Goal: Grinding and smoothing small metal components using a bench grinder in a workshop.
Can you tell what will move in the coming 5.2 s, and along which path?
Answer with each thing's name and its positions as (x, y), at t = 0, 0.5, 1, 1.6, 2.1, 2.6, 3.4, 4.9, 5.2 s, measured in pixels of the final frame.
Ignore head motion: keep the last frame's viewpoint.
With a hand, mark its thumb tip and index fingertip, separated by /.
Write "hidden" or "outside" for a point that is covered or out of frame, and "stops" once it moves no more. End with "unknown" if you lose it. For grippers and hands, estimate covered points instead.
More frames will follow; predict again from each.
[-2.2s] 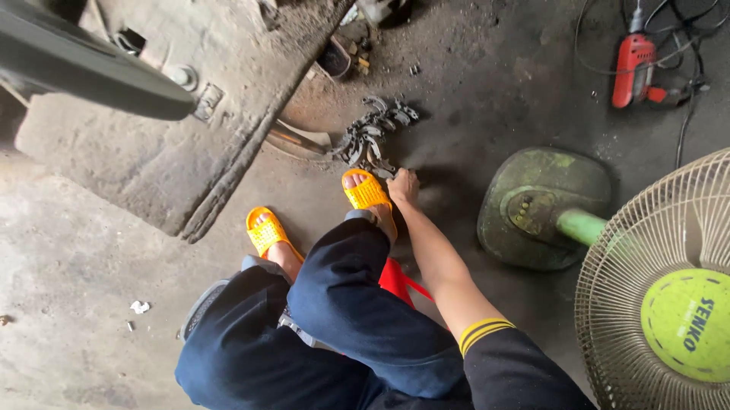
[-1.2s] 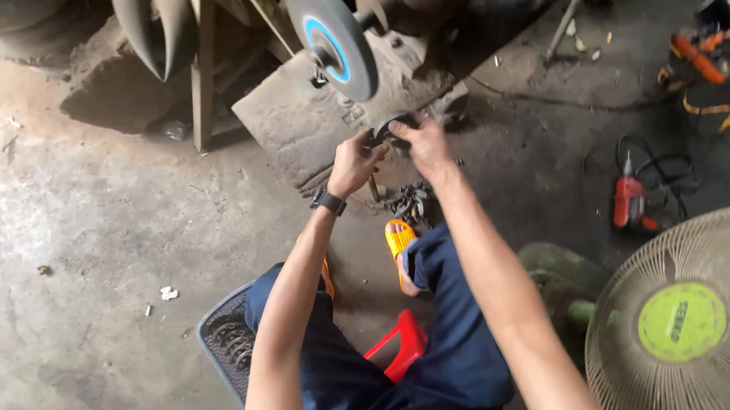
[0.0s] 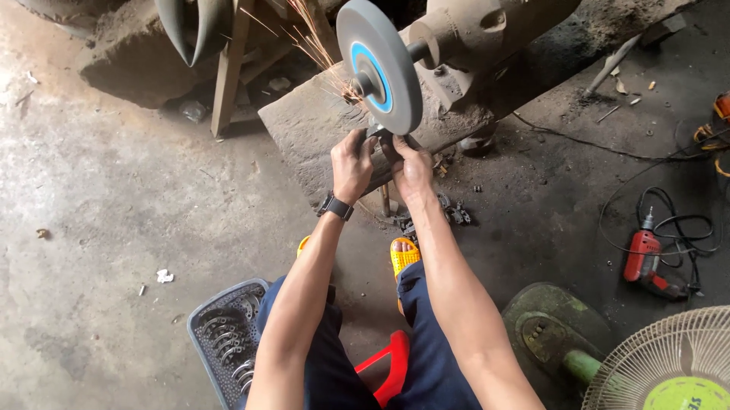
small curved metal piece: (380, 132) (386, 133) (386, 138) (372, 138) (388, 139) (369, 143) (384, 136) stops
left hand: (374, 137)/(372, 137) (382, 134)/(379, 136) (376, 139)/(375, 139) (366, 147)/(363, 147) (380, 145)/(377, 144) (359, 156)/(354, 149) (379, 144)/(376, 147) (377, 139)/(374, 142) (381, 136)/(380, 138)
right hand: (397, 133)/(398, 131) (404, 130)/(407, 128) (398, 124)/(405, 119) (384, 135)/(387, 127) (402, 134)/(408, 128) (380, 142)/(378, 138) (399, 131)/(399, 130) stops

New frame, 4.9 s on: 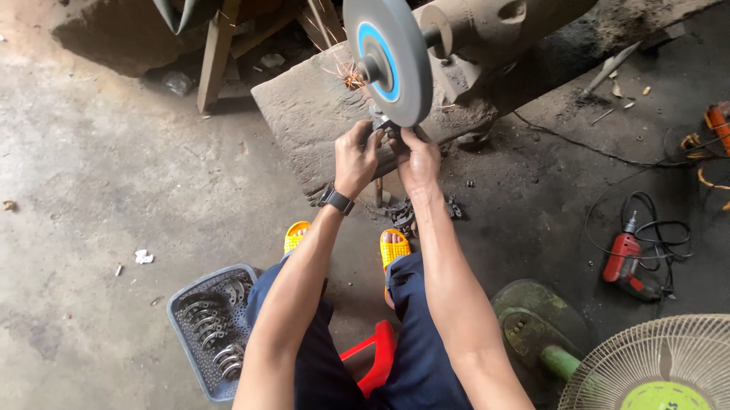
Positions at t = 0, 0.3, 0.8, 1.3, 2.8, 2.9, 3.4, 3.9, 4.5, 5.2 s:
small curved metal piece: (386, 124) (388, 124) (389, 126) (369, 127) (366, 129) (378, 128) (379, 124) (383, 123) (381, 129) (374, 127)
left hand: (381, 130)/(377, 132) (385, 127)/(384, 129) (388, 129)/(386, 130) (361, 139)/(357, 134) (355, 140)/(353, 135) (365, 140)/(364, 136) (373, 140)/(372, 136) (375, 135)/(373, 134) (373, 146)/(374, 141) (368, 141)/(365, 139)
right hand: (404, 122)/(405, 120) (407, 121)/(408, 119) (409, 121)/(411, 120) (386, 129)/(383, 127) (381, 128)/(379, 127) (392, 128)/(390, 127) (394, 121)/(394, 121) (398, 120)/(398, 120) (395, 129)/(394, 125) (387, 128)/(394, 124)

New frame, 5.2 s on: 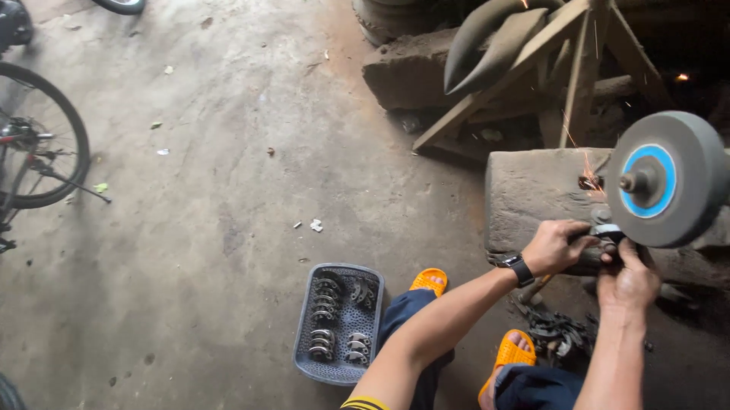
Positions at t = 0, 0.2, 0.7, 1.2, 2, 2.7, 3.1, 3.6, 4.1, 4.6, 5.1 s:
small curved metal piece: (607, 231) (617, 236) (593, 225) (615, 236) (609, 227) (605, 223) (605, 228) (604, 222) (607, 224) (590, 222) (606, 227)
left hand: (596, 240)/(591, 236) (610, 241)/(609, 234) (576, 235)/(575, 230) (597, 247)/(598, 248) (590, 237)/(593, 232) (587, 233)/(589, 226) (585, 234)/(589, 226) (584, 233)/(585, 232) (591, 234)/(593, 230) (568, 230)/(572, 219) (587, 238)/(590, 232)
right hand: (620, 239)/(632, 239) (636, 243)/(645, 248) (605, 229)/(603, 228) (632, 240)/(626, 242) (625, 232)/(618, 236) (619, 229)/(615, 232) (616, 233)/(614, 233) (616, 227)/(610, 230) (623, 231)/(618, 234) (602, 226)/(598, 226) (621, 231)/(617, 232)

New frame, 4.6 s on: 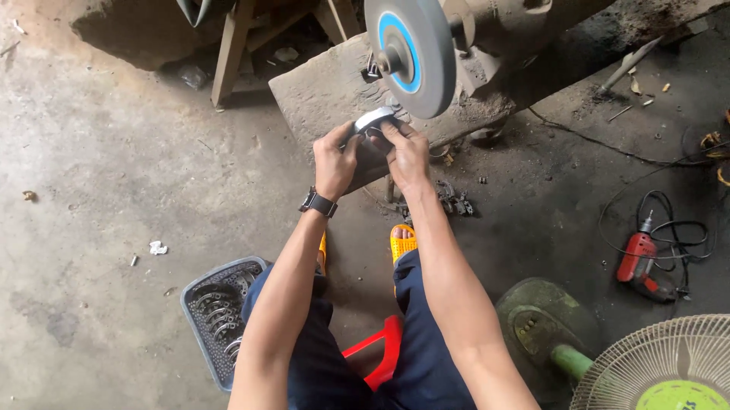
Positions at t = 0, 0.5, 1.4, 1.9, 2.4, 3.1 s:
small curved metal piece: (374, 118) (389, 115) (389, 114) (375, 118) (388, 113) (392, 115)
left hand: (361, 135)/(359, 123) (381, 134)/(380, 127) (379, 133)/(376, 121) (363, 135)/(362, 123) (378, 133)/(377, 122) (383, 130)/(385, 124)
right hand: (384, 117)/(382, 118) (401, 114)/(399, 116) (401, 115)/(398, 118) (386, 119)/(385, 118) (399, 114)/(397, 116) (405, 120)/(406, 116)

